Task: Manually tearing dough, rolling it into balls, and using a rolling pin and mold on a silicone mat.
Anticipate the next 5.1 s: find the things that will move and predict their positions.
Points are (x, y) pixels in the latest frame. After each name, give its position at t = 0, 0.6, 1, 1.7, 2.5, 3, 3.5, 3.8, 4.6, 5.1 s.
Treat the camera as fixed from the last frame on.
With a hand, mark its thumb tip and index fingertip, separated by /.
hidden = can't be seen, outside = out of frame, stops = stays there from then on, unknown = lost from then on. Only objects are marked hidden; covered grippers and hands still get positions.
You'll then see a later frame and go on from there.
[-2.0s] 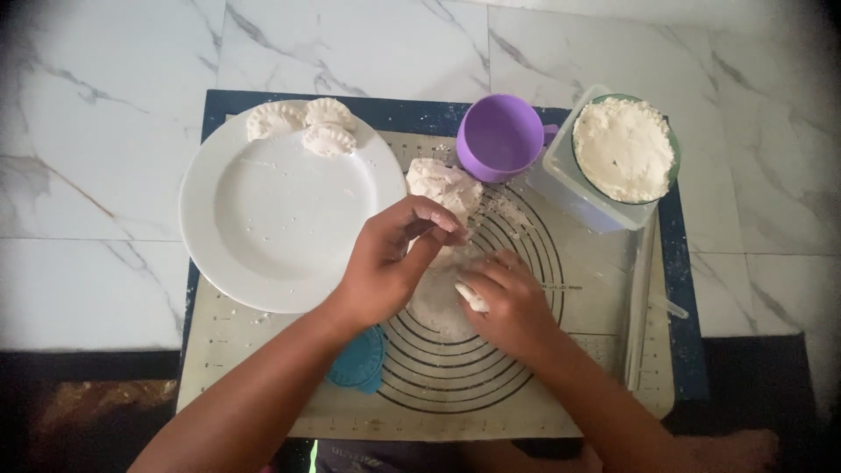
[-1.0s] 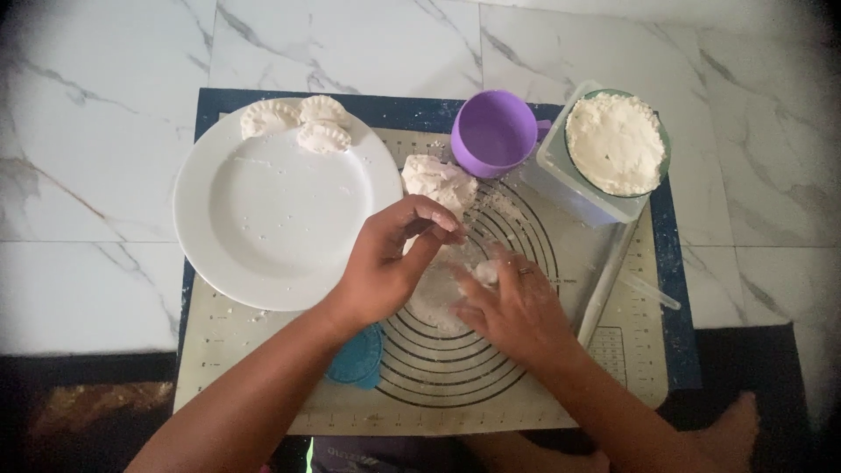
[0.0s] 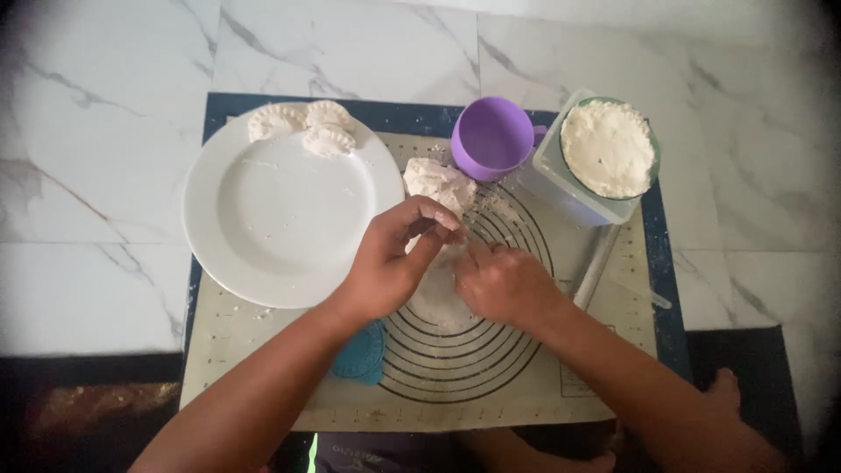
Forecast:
small ball of white dough: hidden (494, 260) (493, 258) (490, 256) (512, 239) (475, 230) (461, 257) (534, 257) (493, 276) (480, 279)
right hand: (464, 265)/(480, 276) (474, 283)/(480, 218) (446, 270)/(467, 231) (493, 229)/(490, 237) (512, 231)/(525, 224) (466, 236)/(475, 224) (452, 270)/(461, 259) (540, 247)/(545, 237) (497, 261)/(491, 260) (473, 282)/(484, 272)

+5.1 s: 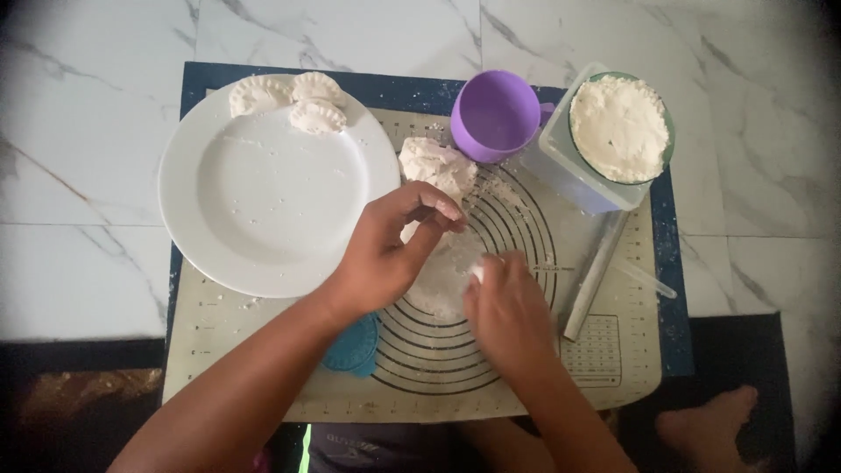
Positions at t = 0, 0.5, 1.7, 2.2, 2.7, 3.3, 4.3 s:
small ball of white dough: (480, 272) (460, 248) (515, 225) (518, 236) (532, 253) (500, 219) (526, 244)
left hand: (440, 219)/(458, 218) (437, 218)/(457, 217) (423, 193)/(437, 190) stops
right hand: (472, 275)/(484, 265) (455, 243)/(470, 223) (525, 218)/(511, 183) (514, 225)/(506, 196) (510, 236)/(529, 229) (523, 190)/(504, 176) (545, 190)/(528, 212)

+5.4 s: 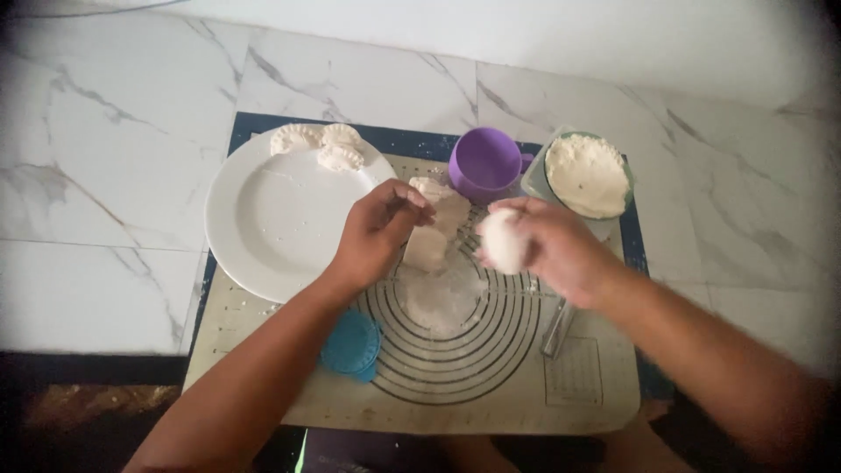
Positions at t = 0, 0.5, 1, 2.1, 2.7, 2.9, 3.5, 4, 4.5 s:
small ball of white dough: (505, 240) (510, 268) (507, 238) (513, 241) (511, 246) (522, 246) (484, 214) (509, 232) (525, 222)
right hand: (516, 220)/(496, 206) (494, 238)/(499, 251) (510, 208)/(490, 208) (508, 211)/(496, 213) (517, 220)/(498, 220) (504, 211)/(494, 224) (503, 182)/(468, 174) (497, 218)/(496, 214) (534, 184)/(515, 192)

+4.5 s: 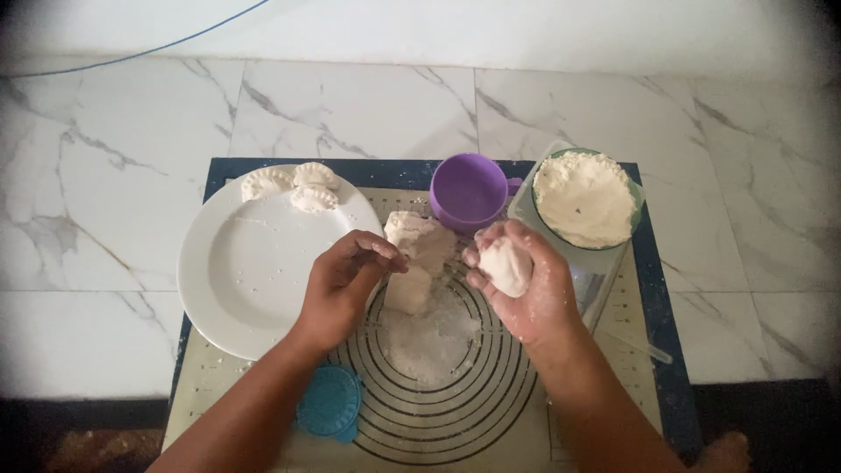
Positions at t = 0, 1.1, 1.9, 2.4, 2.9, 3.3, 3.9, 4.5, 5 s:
small ball of white dough: (506, 267) (507, 299) (518, 291) (502, 262) (494, 263) (517, 294) (510, 270) (505, 264) (497, 251)
right hand: (515, 222)/(494, 232) (500, 242)/(496, 274) (524, 228)/(519, 276) (518, 223)/(495, 224) (512, 226)/(486, 218) (534, 226)/(521, 271) (542, 209)/(512, 236) (519, 219)/(496, 224) (521, 223)/(495, 210)

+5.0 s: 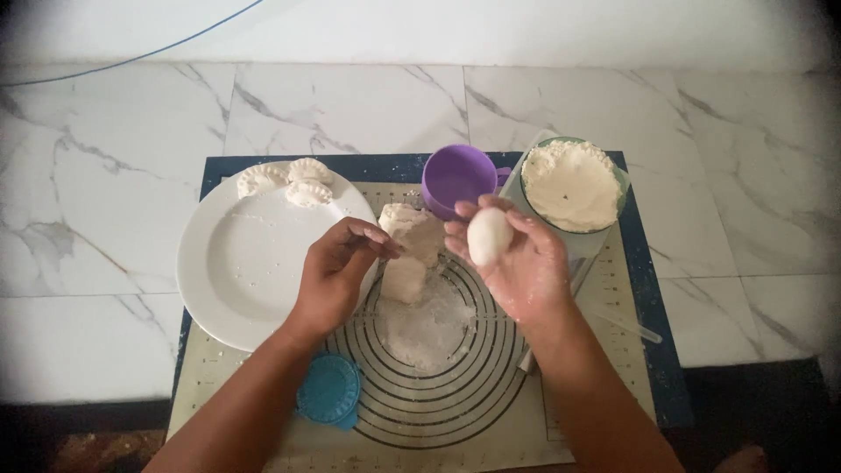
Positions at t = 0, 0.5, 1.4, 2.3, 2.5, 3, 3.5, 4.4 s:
small ball of white dough: (489, 236) (512, 269) (503, 248) (505, 247) (500, 261) (498, 238) stops
right hand: (511, 208)/(486, 197) (522, 213)/(515, 250) (536, 201)/(506, 213) (520, 208)/(501, 213) (500, 235)/(499, 212) (514, 201)/(496, 204) (518, 204)/(489, 192) (526, 200)/(502, 200)

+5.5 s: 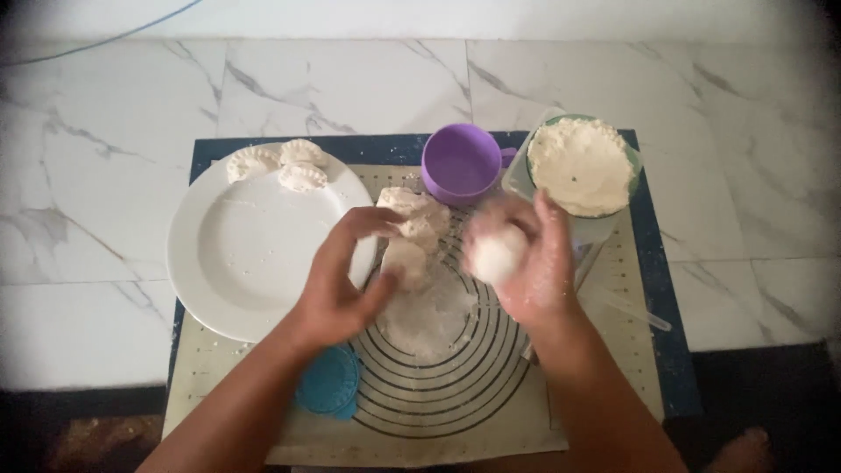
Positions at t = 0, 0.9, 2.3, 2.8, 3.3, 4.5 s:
small ball of white dough: (498, 255) (322, 238) (326, 226) (312, 251) (319, 231) (339, 217)
left hand: (396, 264)/(394, 227) (340, 216)/(330, 214) (305, 198)/(336, 192) (302, 204)/(312, 232) (298, 191)/(324, 194) (310, 187)/(335, 186)
right hand: (548, 190)/(494, 225) (538, 186)/(468, 182) (540, 181)/(483, 197) (537, 186)/(483, 199) (529, 189)/(486, 196) (515, 194)/(481, 198)

